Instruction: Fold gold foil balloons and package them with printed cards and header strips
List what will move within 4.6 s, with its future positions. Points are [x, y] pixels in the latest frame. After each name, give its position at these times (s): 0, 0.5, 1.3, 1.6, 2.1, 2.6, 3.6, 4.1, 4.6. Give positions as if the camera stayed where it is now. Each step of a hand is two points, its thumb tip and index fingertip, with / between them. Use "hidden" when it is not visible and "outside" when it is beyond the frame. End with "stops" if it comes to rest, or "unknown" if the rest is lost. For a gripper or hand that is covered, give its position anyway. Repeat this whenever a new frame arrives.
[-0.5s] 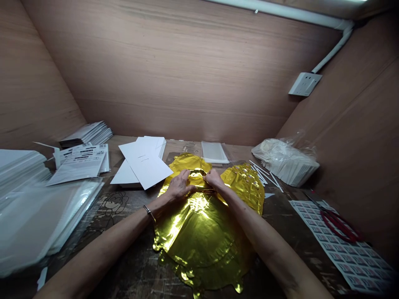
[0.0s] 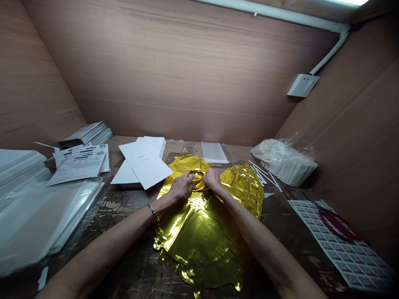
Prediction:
gold foil balloon: [198, 181] [199, 181] [199, 186] [198, 186] [197, 192] [198, 195] [195, 194] [195, 194] [196, 180]
left hand: [193, 184]/[194, 180] [196, 193]/[203, 186] [190, 193]/[197, 191] [193, 197]/[199, 191] [189, 201]/[193, 200] unknown
right hand: [205, 178]/[205, 176] [203, 179]/[205, 178] [205, 184]/[206, 179] [205, 184]/[206, 184] [212, 191]/[201, 183] [210, 201]/[201, 203] [205, 192]/[203, 188] [204, 202]/[199, 202] [207, 177]/[205, 175]

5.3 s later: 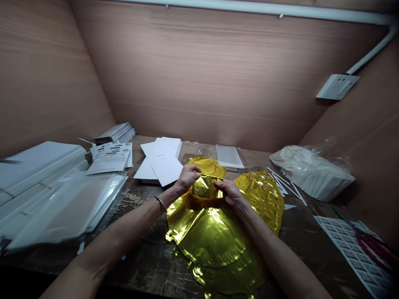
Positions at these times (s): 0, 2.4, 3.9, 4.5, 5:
gold foil balloon: [205, 188] [224, 186] [216, 190] [226, 176] [224, 183]
white printed folding card: [163, 161] [198, 178] hidden [200, 169] [195, 176]
left hand: [202, 175]/[202, 173] [198, 159]/[191, 152] unknown
right hand: [213, 182]/[216, 182] [230, 181]/[234, 182] [222, 182]/[222, 183] [234, 173]/[241, 176] unknown

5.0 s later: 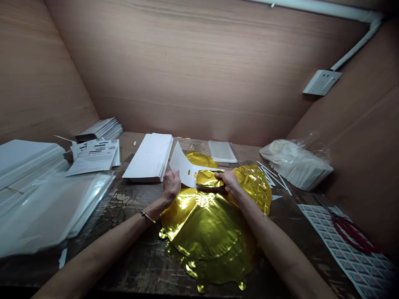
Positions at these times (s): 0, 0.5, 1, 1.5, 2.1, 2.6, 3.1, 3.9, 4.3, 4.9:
white printed folding card: [187, 172] [212, 167] [211, 176] [208, 178] [209, 174] [222, 177] [230, 178] [239, 173] [244, 167] [221, 167]
clear plastic sleeve: hidden hidden hidden hidden hidden hidden hidden [222, 150] [223, 149] [211, 160]
left hand: [178, 171]/[180, 175] [207, 184]/[205, 174] [214, 200]/[211, 181] [205, 174]/[201, 172] [208, 173]/[203, 168] [214, 166]/[215, 160] unknown

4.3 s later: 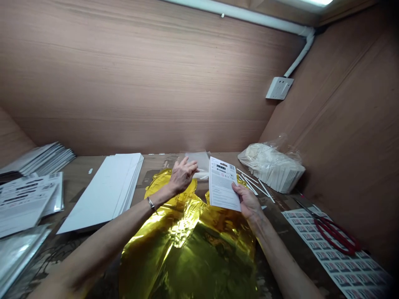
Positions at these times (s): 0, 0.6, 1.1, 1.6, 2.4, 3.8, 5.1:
white printed folding card: [224, 184] [199, 187] [203, 219] [196, 244] [189, 221] [176, 196] [176, 191]
clear plastic sleeve: [198, 166] [184, 183] [172, 194] [169, 189] [162, 187] [174, 192] [176, 191]
left hand: [198, 170]/[199, 170] [174, 201]/[172, 196] [167, 202]/[167, 209] [166, 209]/[167, 215] [166, 210]/[169, 213] [174, 205]/[174, 200] [178, 207]/[177, 201]
right hand: [230, 185]/[230, 184] [205, 187]/[204, 188] [205, 209]/[206, 211] [197, 233]/[205, 234] [193, 212]/[196, 215] [185, 212]/[187, 218] [178, 214]/[181, 218]

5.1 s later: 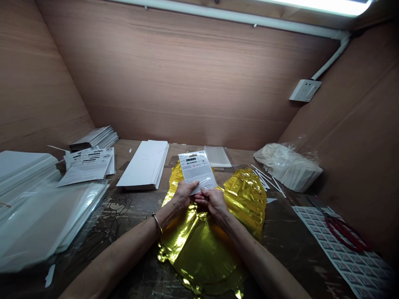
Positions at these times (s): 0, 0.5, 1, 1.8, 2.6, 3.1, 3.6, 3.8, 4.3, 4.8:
white printed folding card: [197, 172] [195, 169] [206, 178] [208, 181] [208, 181] [207, 180] [202, 180] [202, 179] stops
clear plastic sleeve: [197, 172] [195, 169] [206, 178] [208, 181] [208, 181] [207, 180] [202, 180] [202, 179] stops
thin white straw: hidden hidden hidden hidden [288, 186] [251, 179] [234, 192] [234, 192] [229, 180] [216, 183]
left hand: [200, 181]/[199, 177] [201, 179]/[200, 175] [219, 174]/[213, 165] [278, 191]/[276, 193] [279, 188]/[282, 182] [212, 198]/[211, 183] [212, 198]/[209, 184] [212, 193]/[207, 188] [211, 178]/[206, 182] [209, 184]/[206, 187]
right hand: [200, 187]/[202, 190] [204, 184]/[208, 187] [283, 190]/[287, 190] [287, 195]/[284, 192] [297, 192]/[293, 193] [266, 182]/[263, 184] [248, 193]/[245, 196] [248, 194]/[246, 198] [243, 184]/[240, 186] [215, 184]/[219, 183]

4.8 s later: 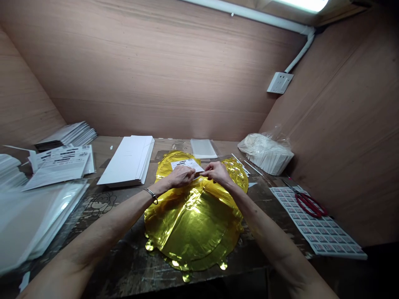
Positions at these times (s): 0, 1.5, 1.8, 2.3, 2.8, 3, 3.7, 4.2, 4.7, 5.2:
white printed folding card: [188, 169] [179, 167] [179, 166] [178, 167] stops
clear plastic sleeve: [188, 169] [180, 169] [180, 168] [179, 169] stops
left hand: [195, 174]/[192, 178] [187, 175]/[184, 177] [187, 173]/[184, 176] [187, 176]/[183, 178] [186, 177]/[183, 178] [183, 177]/[180, 178] [186, 176]/[187, 169] [188, 176]/[188, 169] [179, 189]/[180, 185] [182, 187]/[180, 185]
right hand: [201, 174]/[205, 173] [195, 179]/[198, 171] [197, 176]/[197, 172] [200, 181]/[195, 179] [201, 183]/[197, 182] [205, 177]/[202, 178] [191, 186]/[189, 185] [189, 209]/[185, 204] [217, 172]/[213, 167] [194, 178]/[194, 180]

